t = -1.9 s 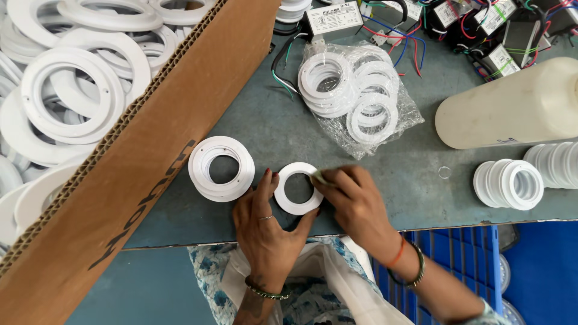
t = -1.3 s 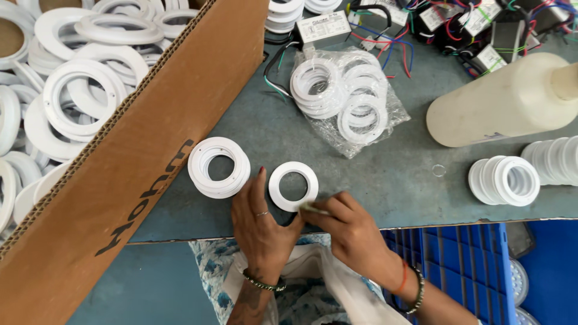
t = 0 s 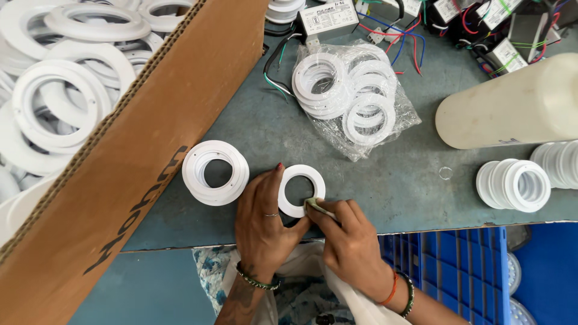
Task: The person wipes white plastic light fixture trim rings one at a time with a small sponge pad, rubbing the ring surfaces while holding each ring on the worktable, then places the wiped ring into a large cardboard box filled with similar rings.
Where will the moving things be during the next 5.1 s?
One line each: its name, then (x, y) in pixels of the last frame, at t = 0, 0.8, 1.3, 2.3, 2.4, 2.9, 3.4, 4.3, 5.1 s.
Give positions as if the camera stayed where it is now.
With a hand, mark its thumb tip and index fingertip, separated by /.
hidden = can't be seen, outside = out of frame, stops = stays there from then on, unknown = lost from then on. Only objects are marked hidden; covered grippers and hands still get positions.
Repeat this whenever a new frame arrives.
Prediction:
green-yellow sponge pad: (318, 209) (357, 181) (379, 187) stops
white plastic trim ring: (301, 190) (297, 200) (298, 235) (514, 197) (555, 208) (526, 200) (526, 196) (552, 187) (552, 187)
left hand: (307, 211)/(279, 167) (305, 221)/(272, 167) (300, 246)/(251, 198) (299, 210)/(271, 174) (296, 207)/(263, 171) (293, 208)/(265, 173) (293, 200)/(270, 166) (303, 186)/(289, 162) (234, 209)/(230, 201)
right hand: (331, 233)/(307, 205) (357, 177)/(360, 149) (321, 255)/(313, 195) (472, 216)/(538, 175) (516, 212)/outside (500, 205)/(543, 177) (498, 204)/(547, 171) (410, 165)/(418, 145) (381, 65)/(382, 51)

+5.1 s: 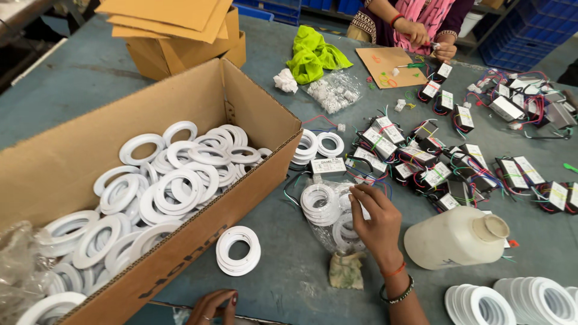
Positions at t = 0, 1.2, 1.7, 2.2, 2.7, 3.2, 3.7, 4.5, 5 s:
left hand: (235, 294)/(234, 285) (281, 285)/(282, 256) unknown

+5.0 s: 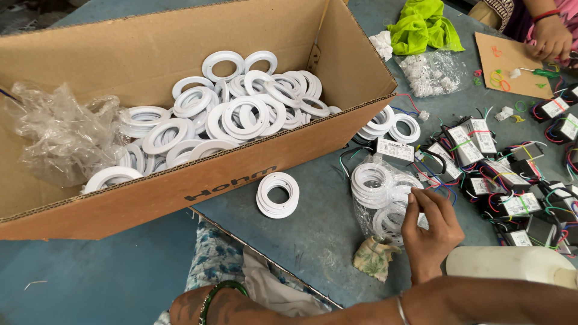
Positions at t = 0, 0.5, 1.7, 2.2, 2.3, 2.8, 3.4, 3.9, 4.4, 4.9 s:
green-yellow sponge pad: (375, 257) (375, 257) (375, 257) (375, 257) (375, 257) (375, 257) (375, 257) (375, 257) (364, 263) (371, 274)
white plastic trim ring: (392, 223) (392, 223) (393, 227) (402, 242) (405, 250) (340, 260) (295, 277) (292, 256) (303, 258) (306, 258)
left hand: outside (301, 225)/(322, 186) (265, 208)/(263, 194) (267, 204)/(266, 194) (267, 202)/(266, 194) (295, 254)/(329, 243) (301, 310)/(297, 243) (298, 281)/(292, 229) (309, 283)/(306, 226) (305, 290)/(310, 228)
right hand: (414, 195)/(415, 190) (416, 195)/(419, 190) (397, 239)/(408, 226) (407, 248)/(419, 245) (417, 255)/(429, 248) (361, 273)/(371, 273) (309, 294)/(316, 296) (372, 272)/(373, 263) (371, 255)/(382, 252) (390, 273)/(397, 278)

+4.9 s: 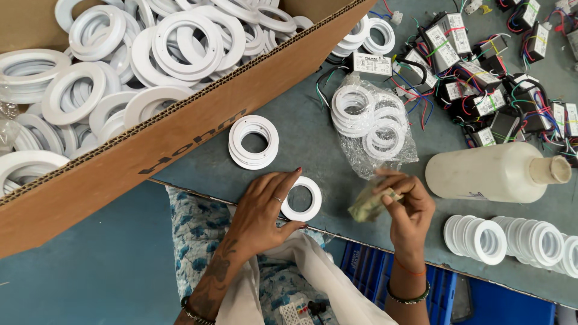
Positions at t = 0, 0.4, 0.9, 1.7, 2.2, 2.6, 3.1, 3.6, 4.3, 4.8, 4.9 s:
green-yellow sponge pad: (371, 201) (367, 211) (320, 212) (317, 191) (323, 194) (315, 180) (325, 201) (323, 166) (327, 199) (328, 190) (329, 191)
left hand: (303, 227)/(298, 168) (306, 228)/(297, 168) (308, 226)/(306, 171) (306, 225)/(300, 176) (304, 227)/(284, 164) (302, 224)/(287, 163) (301, 220)/(281, 157) (299, 221)/(283, 158) (309, 222)/(299, 164) (308, 221)/(293, 171) (307, 222)/(292, 171)
right hand: (384, 194)/(392, 197) (360, 202)/(366, 196) (327, 228)/(317, 209) (325, 214)/(313, 193) (334, 215)/(318, 195) (318, 205)/(304, 185) (326, 227)/(313, 204) (332, 181)/(316, 164) (331, 223)/(318, 202) stops

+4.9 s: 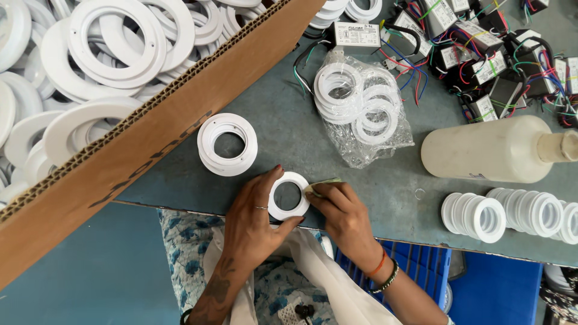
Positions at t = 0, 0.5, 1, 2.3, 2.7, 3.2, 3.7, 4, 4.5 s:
green-yellow sponge pad: (320, 186) (317, 179) (315, 174) (352, 195) (349, 196) (348, 197) (349, 198) stops
white plastic trim ring: (288, 196) (288, 197) (287, 196) outside outside stops
white plastic trim ring: (375, 122) (375, 122) (375, 122) (375, 122) (375, 122) (375, 122) (357, 122) (354, 137) (343, 139)
left hand: (299, 218)/(277, 168) (299, 218)/(279, 170) (298, 218)/(279, 170) (364, 14)/outside outside (370, 140)/(371, 134) (363, 150)/(362, 129) (364, 155)/(367, 150) (351, 169)/(346, 152)
right hand: (324, 212)/(309, 193) (317, 205)/(302, 185) (316, 203)/(302, 186) (354, 203)/(353, 192) (347, 201)/(347, 193) (347, 204)/(347, 195) (350, 204)/(349, 195) (353, 203)/(350, 193) (355, 202)/(351, 191)

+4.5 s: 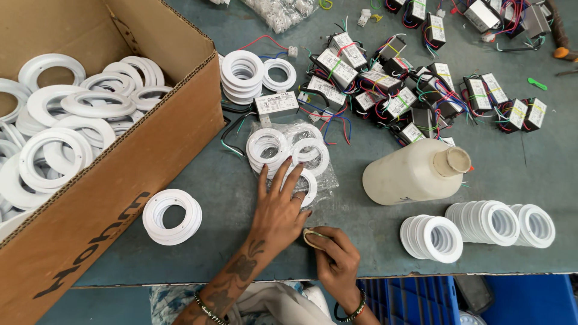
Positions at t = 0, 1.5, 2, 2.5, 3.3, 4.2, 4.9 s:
green-yellow sponge pad: (313, 238) (282, 227) (288, 239) (279, 218) (278, 227) (277, 217) (263, 207)
white plastic trim ring: (296, 187) (255, 241) (257, 242) (254, 240) (245, 242) (248, 234) (249, 234)
left hand: (309, 213)/(301, 198) (270, 262)/(244, 219) (270, 261)/(246, 220) (269, 262)/(241, 211) (255, 268)/(235, 212) (263, 255)/(236, 213) (263, 254)/(237, 214)
right hand: (319, 244)/(310, 234) (289, 252)/(267, 234) (296, 263)/(274, 244) (292, 242)/(266, 223) (292, 253)/(264, 235) (287, 242)/(262, 226) (270, 232)/(253, 218)

